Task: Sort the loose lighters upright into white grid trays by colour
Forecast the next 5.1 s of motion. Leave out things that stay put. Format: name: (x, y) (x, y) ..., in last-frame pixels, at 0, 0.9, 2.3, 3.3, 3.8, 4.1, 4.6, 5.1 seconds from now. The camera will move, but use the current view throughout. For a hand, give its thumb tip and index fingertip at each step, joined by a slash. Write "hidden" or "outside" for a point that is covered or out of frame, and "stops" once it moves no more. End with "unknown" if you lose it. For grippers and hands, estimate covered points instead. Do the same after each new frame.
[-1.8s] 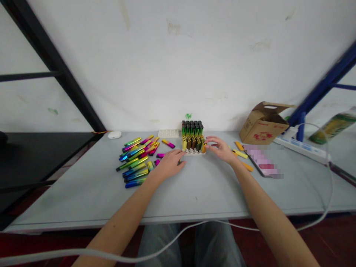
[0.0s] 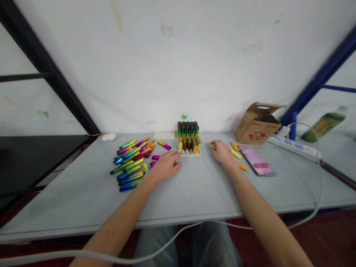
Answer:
light green lighter: (212, 146) (207, 142) (205, 143) (206, 142) (202, 146) (210, 141) (203, 144) (200, 146)
right hand: (213, 148)/(210, 145) (200, 143)/(201, 141) (204, 140)/(206, 148) (206, 137)/(206, 145) (200, 140)/(194, 139) (206, 136)/(203, 138) (201, 144)/(202, 141) (200, 145)/(202, 142)

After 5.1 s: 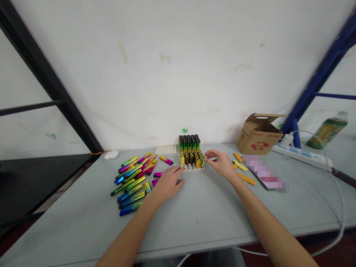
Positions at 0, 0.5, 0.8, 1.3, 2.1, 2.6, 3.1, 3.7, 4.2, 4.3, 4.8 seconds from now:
yellow lighter: hidden hidden hidden (226, 170) (217, 160) (216, 152) (220, 156) (214, 154) (204, 165) stops
right hand: (204, 159)/(205, 156) (205, 158)/(203, 157) (201, 165)/(200, 151) (224, 168)/(220, 164) (214, 161)/(216, 160) (213, 150)/(211, 149) (213, 155)/(216, 153) (213, 148)/(208, 153) (203, 159)/(206, 168) (201, 161)/(205, 170) (204, 159)/(207, 168)

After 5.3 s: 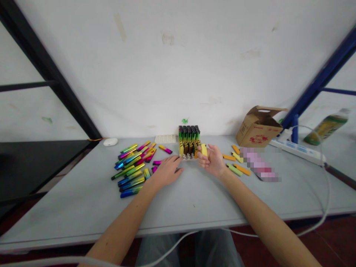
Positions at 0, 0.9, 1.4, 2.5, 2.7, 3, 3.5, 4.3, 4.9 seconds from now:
yellow lighter: (204, 151) (199, 154) (195, 154) (182, 152) stops
left hand: (182, 168)/(184, 159) (182, 169)/(184, 160) (182, 165)/(184, 157) (179, 162)/(181, 157) (179, 162)/(180, 158) (179, 162)/(180, 153) (180, 161)/(181, 147) stops
right hand: (206, 146)/(202, 150) (198, 151)/(195, 146) (194, 155)/(196, 153) (186, 150)/(179, 147) (185, 152)/(178, 149) (196, 149)/(187, 143) (209, 151)/(203, 146) (201, 152)/(201, 149) (205, 147)/(204, 144)

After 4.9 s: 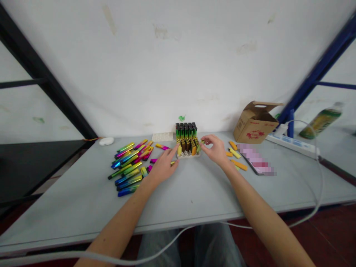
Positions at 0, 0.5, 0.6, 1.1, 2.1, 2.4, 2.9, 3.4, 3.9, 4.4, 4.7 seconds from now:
light green lighter: (199, 148) (200, 145) (195, 147) (189, 149) stops
orange lighter: (229, 154) (229, 154) (229, 154) (229, 154) (229, 154) (229, 154) (225, 154) (223, 153) (216, 151) (206, 142) (210, 141)
right hand: (202, 144)/(201, 141) (202, 141)/(203, 138) (199, 142)/(200, 139) (189, 147)/(188, 145) (189, 147)/(186, 144) (189, 148)/(185, 145) (222, 143)/(220, 143) (222, 151)/(222, 151) (214, 152)/(215, 150) (204, 143)/(205, 144) (203, 139)/(204, 142)

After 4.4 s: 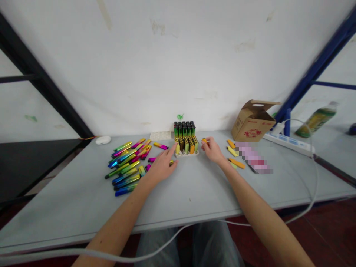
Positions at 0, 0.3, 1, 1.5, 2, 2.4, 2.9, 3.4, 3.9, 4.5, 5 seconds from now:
orange lighter: (205, 141) (209, 139) (198, 145) (206, 142) (208, 141) (204, 144) (205, 142) (205, 142) (206, 142) (198, 143) (191, 148)
right hand: (203, 142)/(203, 142) (201, 138)/(202, 141) (191, 146)/(191, 146) (206, 132)/(203, 145) (208, 133)/(207, 145) (202, 135)/(201, 140) (204, 139)/(205, 145) (204, 139)/(206, 146) (204, 138)/(205, 145) (196, 142)/(192, 142) (190, 151)/(186, 148)

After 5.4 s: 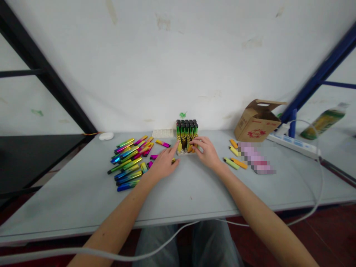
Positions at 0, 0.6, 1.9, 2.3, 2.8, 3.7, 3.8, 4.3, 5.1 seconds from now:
orange lighter: (240, 163) (240, 163) (240, 163) (240, 163) (240, 163) (223, 150) (222, 149) (215, 144) (212, 146)
right hand: (193, 147)/(189, 145) (192, 147)/(188, 145) (198, 147)/(194, 142) (197, 144)/(200, 135) (207, 149)/(218, 143) (209, 140)/(209, 141) (208, 138)/(207, 139) (214, 145)/(211, 141) (209, 147)/(210, 147)

